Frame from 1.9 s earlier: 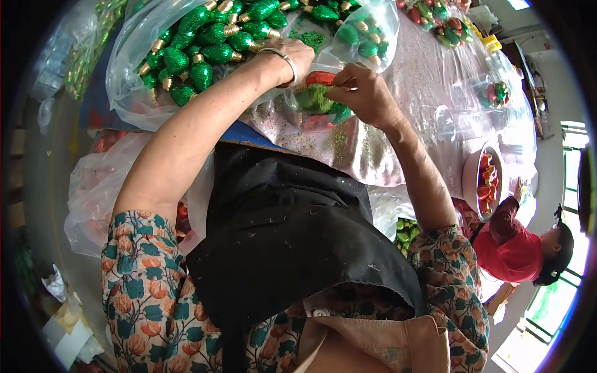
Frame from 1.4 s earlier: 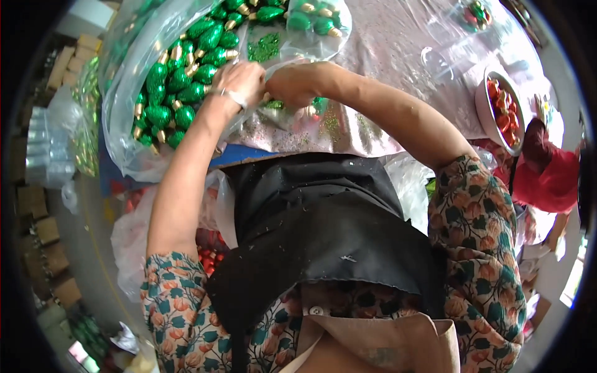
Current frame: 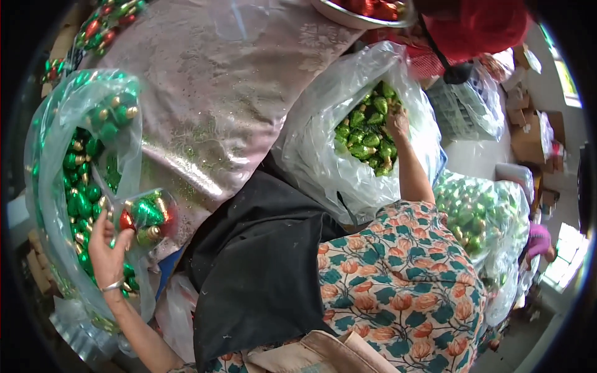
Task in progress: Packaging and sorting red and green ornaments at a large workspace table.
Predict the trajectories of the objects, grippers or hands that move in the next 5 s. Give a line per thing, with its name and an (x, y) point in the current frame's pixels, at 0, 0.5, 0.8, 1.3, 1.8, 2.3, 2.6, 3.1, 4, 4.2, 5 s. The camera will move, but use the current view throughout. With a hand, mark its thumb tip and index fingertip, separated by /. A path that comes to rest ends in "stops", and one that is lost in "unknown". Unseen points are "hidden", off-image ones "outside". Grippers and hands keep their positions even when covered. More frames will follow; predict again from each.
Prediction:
clear plastic ornament tub: (147, 219) (139, 221) (139, 221) (139, 221) (139, 221) (139, 221) (139, 221) (139, 221) (134, 225) (133, 222) (140, 228)
lime glitter bulb ornament: hidden hidden (341, 118) (121, 113) (120, 124) (114, 162) (96, 184) (120, 200) hidden hidden (119, 250)
green glitter bulb ornament: hidden hidden (99, 131) (99, 131) (100, 143) (88, 167) (63, 185) (104, 225) (114, 225) (119, 207) hidden
red glitter bulb ornament: hidden hidden hidden hidden hidden (181, 340) (113, 213) (153, 207) (164, 192) (160, 188) (170, 195)
left hand: (130, 237)/(110, 214) (144, 320)/(144, 321) (217, 310)/(220, 314) (244, 282)/(242, 283) (251, 280)/(247, 280) (184, 340)/(173, 338) (112, 237)/(94, 229) (153, 229)/(127, 217) (154, 231)/(133, 216) (152, 230)/(129, 215) (170, 242)/(151, 230)
right hand: (384, 107)/(391, 102) (382, 112)/(383, 111) (349, 100)/(331, 99) (99, 135)/(89, 127) (109, 151)/(102, 133) (81, 169)/(77, 144) (62, 181)/(58, 160) (109, 228)/(90, 204) (125, 219)/(105, 215) (128, 202)/(111, 204) (91, 242)/(94, 225)

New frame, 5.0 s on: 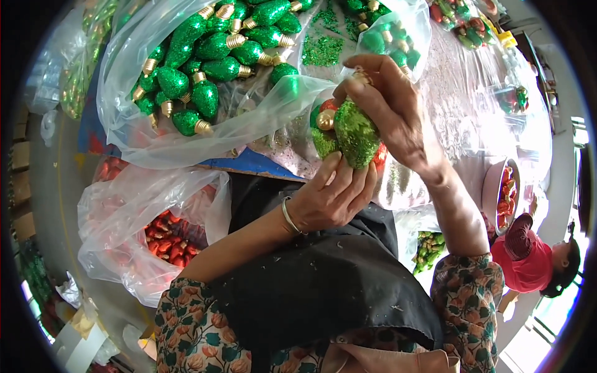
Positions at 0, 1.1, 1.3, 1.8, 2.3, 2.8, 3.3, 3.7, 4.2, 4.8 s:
clear plastic ornament tub: (343, 135) (347, 135) (351, 129) (357, 134) (350, 134) (364, 132) (366, 140) (365, 149) (375, 139) (397, 146)
lime glitter bulb ornament: (355, 132) (425, 122) (434, 131) (401, 147) (410, 118) (417, 95) (389, 125) (376, 146) (393, 123) (418, 134)
green glitter bulb ornament: hidden hidden (373, 99) (342, 113) (342, 109) (357, 117) (357, 125) (357, 134) (370, 130) (386, 125)
red glitter bulb ornament: (378, 155) (359, 152) (361, 146) (358, 148) (359, 151) (358, 152) (358, 152) (352, 168) (336, 157) (371, 153)
left hand: (361, 187)/(368, 162) (359, 183)/(365, 168) (358, 179)/(365, 167) (358, 177)/(367, 165) (358, 176)/(374, 160) (354, 129)/(360, 110) (366, 143)/(355, 113) (384, 158)/(369, 113) (365, 155)/(382, 106) (290, 152)/(294, 117)
right hand: (361, 81)/(357, 72) (349, 123)/(368, 108) (370, 103)/(386, 95) (364, 125)/(360, 92) (363, 147)/(353, 131) (418, 58)/(404, 37) (373, 87)/(372, 58) (372, 122)/(373, 94) (362, 184)/(374, 156) (405, 186)/(410, 178)

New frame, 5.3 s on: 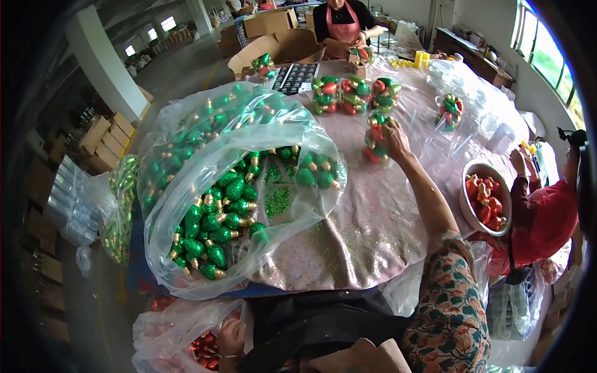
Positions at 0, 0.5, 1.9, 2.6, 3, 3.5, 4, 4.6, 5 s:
clear plastic ornament tub: (378, 140) (351, 119) stops
clear plastic ornament tub: (432, 154) (407, 175) (291, 257) (297, 252) stops
plastic bag of red ornaments: (191, 338) (205, 356) (223, 358) (196, 369) (201, 367) (191, 352) (192, 363) (204, 339) (193, 348)
left hand: (243, 326)/(239, 322) (240, 332)/(236, 323) (196, 366)/(190, 372) outside (165, 364)/(160, 366) (159, 316)/(161, 315) (194, 344)/(194, 345) (169, 312)/(164, 310) (192, 340)/(184, 329)
right hand: (377, 135)/(378, 125) (404, 164)/(420, 149) (288, 280)/(264, 265) (262, 329)/(253, 314) (228, 353)/(215, 345) (246, 315)/(240, 307) (250, 336)/(247, 332) (267, 354)/(268, 351) (284, 339)/(283, 337)

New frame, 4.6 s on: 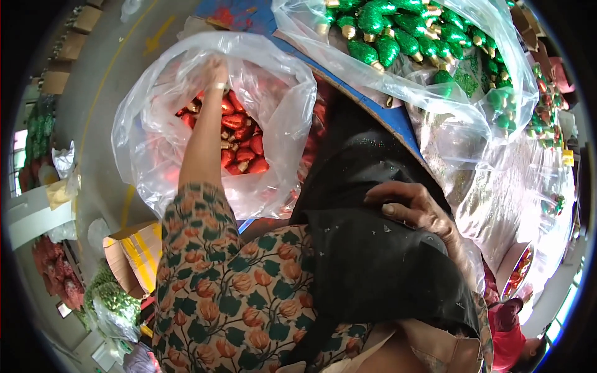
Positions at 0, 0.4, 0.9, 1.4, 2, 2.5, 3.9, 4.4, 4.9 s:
clear plastic ornament tub: (448, 135) (448, 135) (448, 135) (448, 135) (448, 135) (448, 135) (448, 144) (424, 140) (432, 136)
red glitter bulb ornament: hidden hidden hidden hidden hidden (511, 170) (488, 167) (461, 147) (461, 147)
green glitter bulb ornament: hidden hidden hidden (436, 75) (432, 72) (534, 162) (473, 142) (461, 135) (450, 129)
lime glitter bulb ornament: hidden hidden hidden hidden (511, 161) hidden (441, 148) stops
left hand: (185, 73)/(179, 69) (187, 123)/(188, 103) (184, 103)/(173, 94) (366, 52)/(370, 46) (414, 70)/(437, 61) (536, 182)/(531, 147) (440, 160)/(446, 156) (443, 157)/(450, 152) (450, 147)/(457, 143)
right hand: (376, 225)/(362, 216) (412, 219)/(395, 209) (428, 261)/(425, 263) (438, 249)/(434, 245) (517, 178)/(536, 171) (477, 172)/(486, 160) (494, 161)/(494, 157) (425, 149)/(413, 123) (426, 133)/(424, 125)

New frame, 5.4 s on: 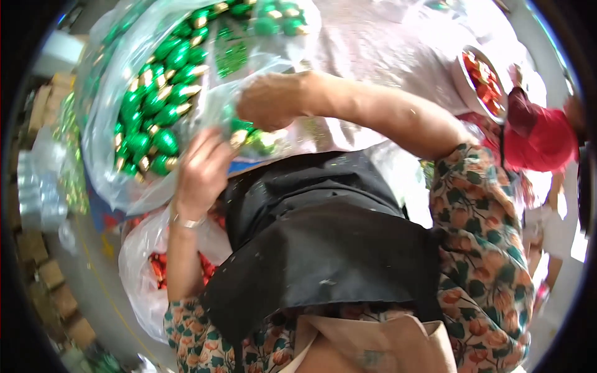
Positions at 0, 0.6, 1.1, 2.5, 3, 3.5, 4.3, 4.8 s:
clear plastic ornament tub: (257, 126) (265, 114) stops
green glitter bulb ornament: (242, 126) (247, 114) stops
plastic bag of lime ornaments: (410, 177) (410, 177) (416, 176) (436, 200) (456, 184) (473, 200) (496, 203) (482, 190)
left hand: (228, 152)/(229, 145) (233, 139)/(231, 129) (171, 191)/(170, 185) (415, 165)/(423, 157) (486, 228)/(490, 226) (501, 161)/(498, 143) (498, 179)/(506, 143) (434, 137)/(438, 141)
right hand: (261, 124)/(260, 116) (430, 173)/(427, 177) (420, 164)/(420, 163) (404, 236)/(396, 223) (468, 208)/(468, 200) (469, 195)/(466, 187) (466, 207)/(461, 201) (474, 208)/(468, 202)

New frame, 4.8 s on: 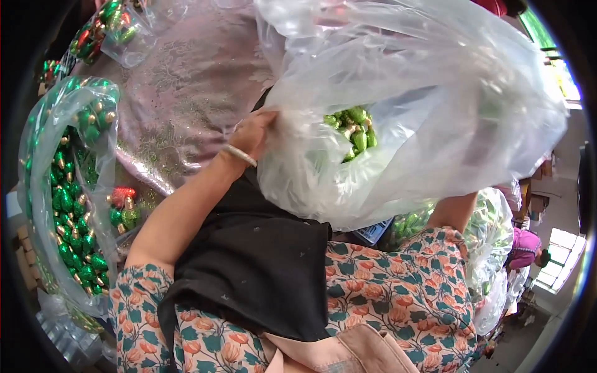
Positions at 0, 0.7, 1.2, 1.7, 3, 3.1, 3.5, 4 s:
plastic bag of lime ornaments: (392, 121) (329, 146) (328, 142) (320, 143) (322, 153) (318, 151) (286, 153) (162, 230)
lime glitter bulb ornament: hidden hidden hidden hidden (373, 144) (369, 142) (317, 150) (112, 137)
left hand: (277, 110)/(290, 108) (256, 131)/(272, 134) (231, 149)/(248, 152) (248, 151)/(244, 139) (267, 146)/(263, 147) (261, 124)/(265, 124) (250, 163)/(240, 151) (89, 273)/(83, 269)
right hand: (408, 136)/(399, 132) (393, 125)/(392, 119) (336, 147)/(342, 139) (298, 140)/(304, 144) (370, 124)/(373, 121) (359, 123)/(359, 121) (317, 111)/(311, 120) (92, 142)/(101, 134)

